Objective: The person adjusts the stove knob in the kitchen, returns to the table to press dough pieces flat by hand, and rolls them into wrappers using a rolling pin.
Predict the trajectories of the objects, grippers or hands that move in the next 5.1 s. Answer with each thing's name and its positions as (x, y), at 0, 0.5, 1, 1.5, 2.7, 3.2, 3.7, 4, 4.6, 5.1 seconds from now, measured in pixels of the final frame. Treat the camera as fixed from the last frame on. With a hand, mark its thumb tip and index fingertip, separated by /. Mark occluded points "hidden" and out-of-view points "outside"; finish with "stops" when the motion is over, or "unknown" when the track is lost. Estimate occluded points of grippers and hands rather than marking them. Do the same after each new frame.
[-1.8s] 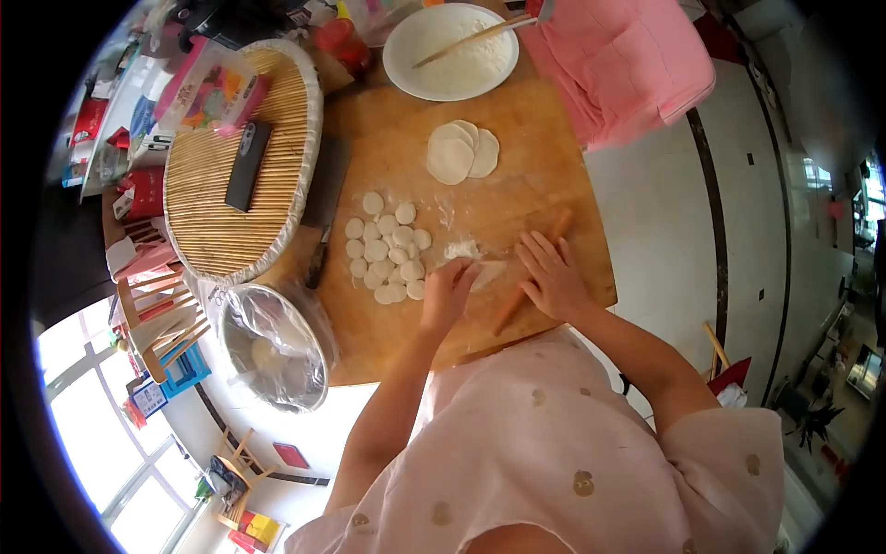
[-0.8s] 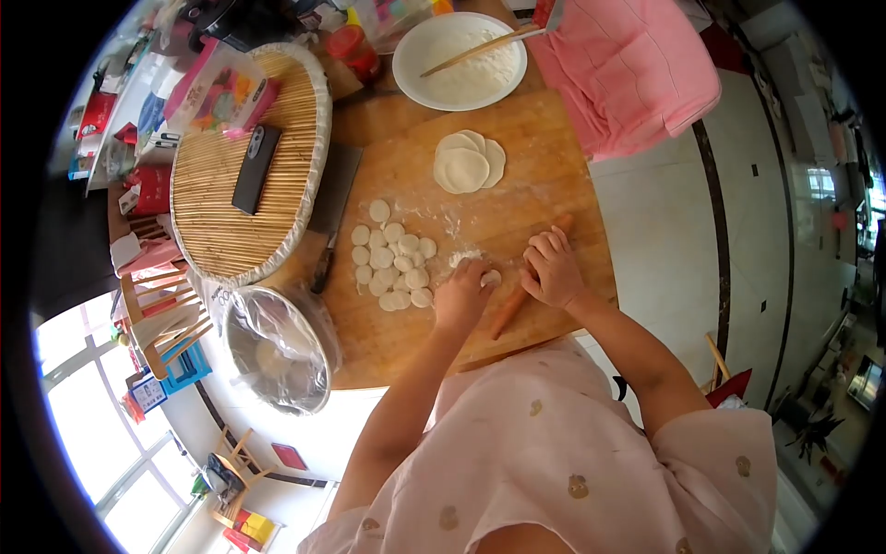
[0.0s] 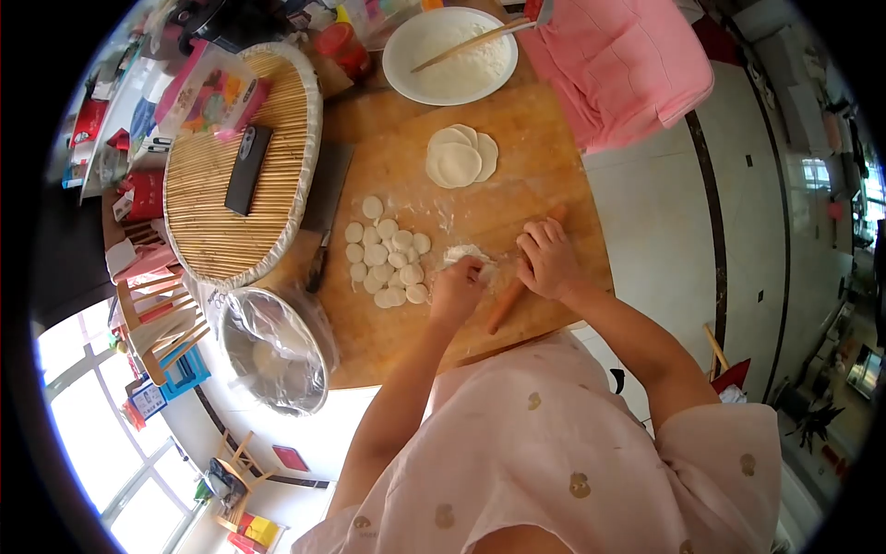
wooden rolling pin: (527, 270) (525, 271) (514, 257) (510, 251) (525, 268) (513, 262) (509, 253) (533, 272) (511, 252) (510, 251)
right hand: (521, 258)/(521, 241) (511, 252)/(497, 223) (493, 238)/(485, 207) (478, 232)/(473, 199) (501, 251)/(493, 222) (487, 245)/(478, 214) (478, 241)/(470, 209) (511, 264)/(502, 235) (479, 239)/(471, 210) (468, 238)/(462, 205)

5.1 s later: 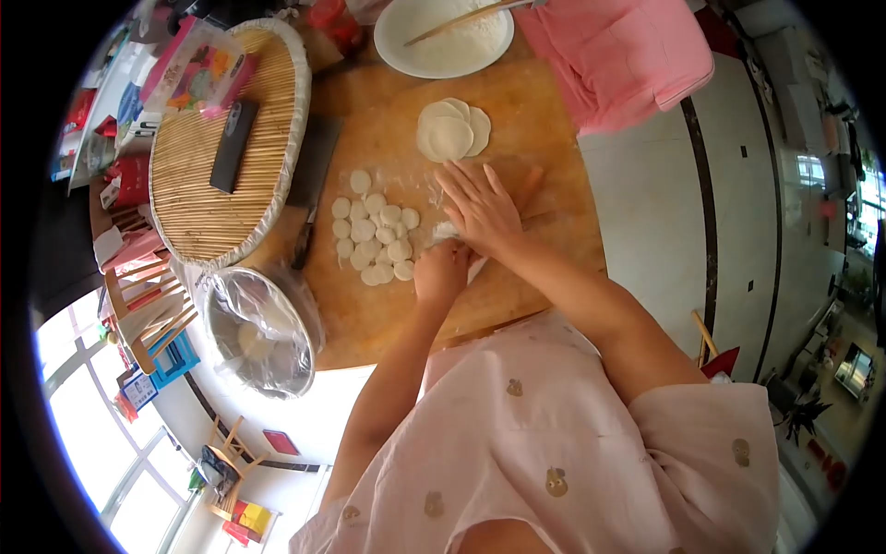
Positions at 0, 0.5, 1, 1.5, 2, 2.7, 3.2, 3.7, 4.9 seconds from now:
wooden rolling pin: (501, 227) (530, 255) (527, 253) (517, 251) (530, 254) (530, 254) (503, 230) stops
round dough piece: (475, 265) (445, 138) stops
round dough piece: (360, 181) (360, 181) (444, 211) (494, 253) (466, 253) (462, 254) (485, 255) (478, 255) (483, 261)
left hand: (465, 252)/(458, 252) (415, 187)/(394, 173) (450, 213)/(444, 206) (484, 248)/(479, 243) (458, 252)/(454, 249) (454, 257)/(445, 252) (482, 250)/(476, 248) (476, 247)/(468, 245) (477, 253)/(466, 252)
right hand: (458, 213)/(453, 179) (513, 260)/(509, 226) (519, 246)/(513, 217) (498, 227)/(489, 195) (520, 246)/(510, 216) (525, 248)/(519, 216) (469, 206)/(459, 175) (478, 215)/(472, 186) (470, 211)/(463, 179)

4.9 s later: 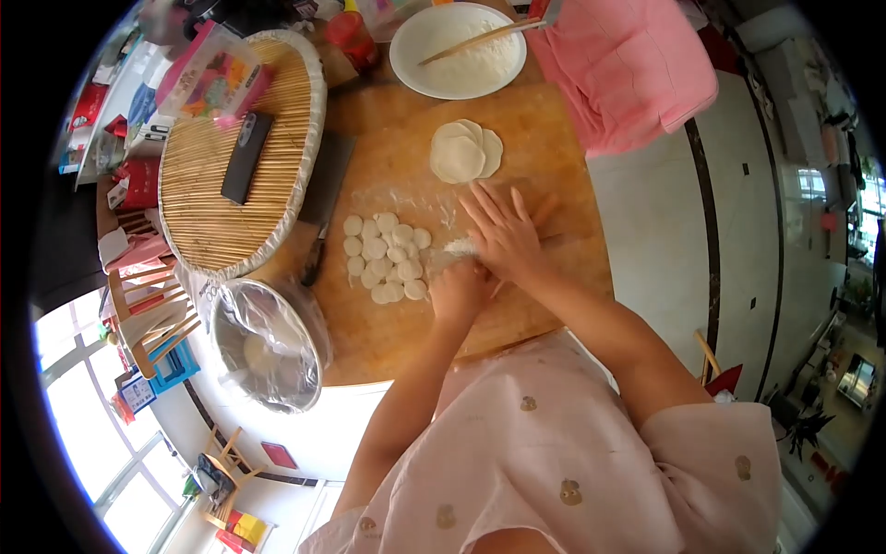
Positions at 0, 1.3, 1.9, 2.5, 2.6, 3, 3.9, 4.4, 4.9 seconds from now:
wooden rolling pin: (514, 253) (518, 263) (517, 262) (539, 279) (523, 267) (531, 272) (540, 282) (528, 262) (525, 262)
round dough piece: (494, 283) (485, 275) (482, 283) (484, 283) (480, 279) (485, 288) (467, 211) (436, 169) (436, 169)
left hand: (488, 275)/(476, 273) (485, 277)/(477, 275) (478, 273)/(474, 272) (471, 275)/(473, 269) (475, 276)/(472, 270) (479, 281)/(474, 273) (448, 224)/(444, 216) (429, 242)/(427, 228) (468, 282)/(465, 270)
right hand: (482, 233)/(475, 201) (489, 246)/(481, 217) (492, 253)/(484, 223) (520, 279)/(509, 247) (496, 259)/(485, 227) (505, 267)/(493, 233) (526, 290)/(520, 260) (512, 265)/(516, 257) (511, 259)/(513, 252)

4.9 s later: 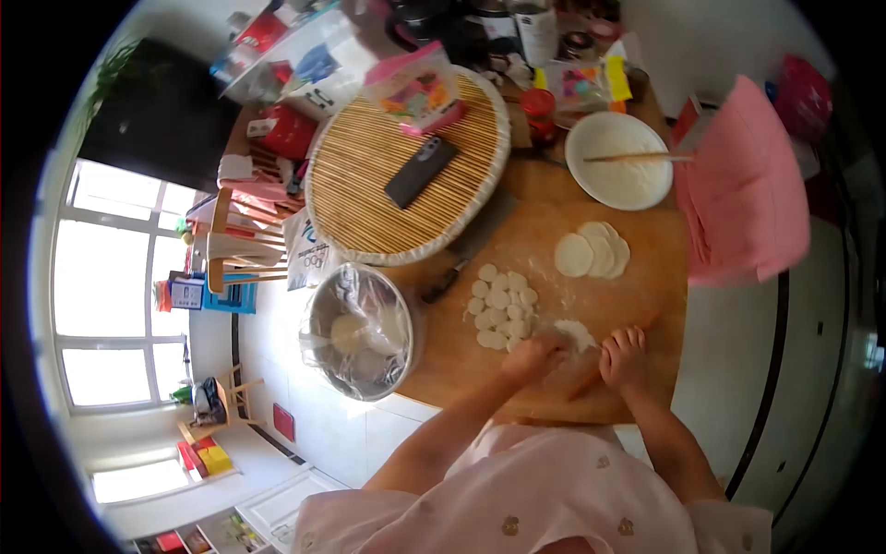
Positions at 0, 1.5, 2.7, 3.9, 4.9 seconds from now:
wooden rolling pin: (613, 357) (611, 357) (612, 353) (612, 356) (600, 342)
left hand: (562, 357)/(563, 346) (563, 368)/(560, 355) (566, 369)/(562, 352) (545, 307)/(539, 276) (508, 345)/(506, 332)

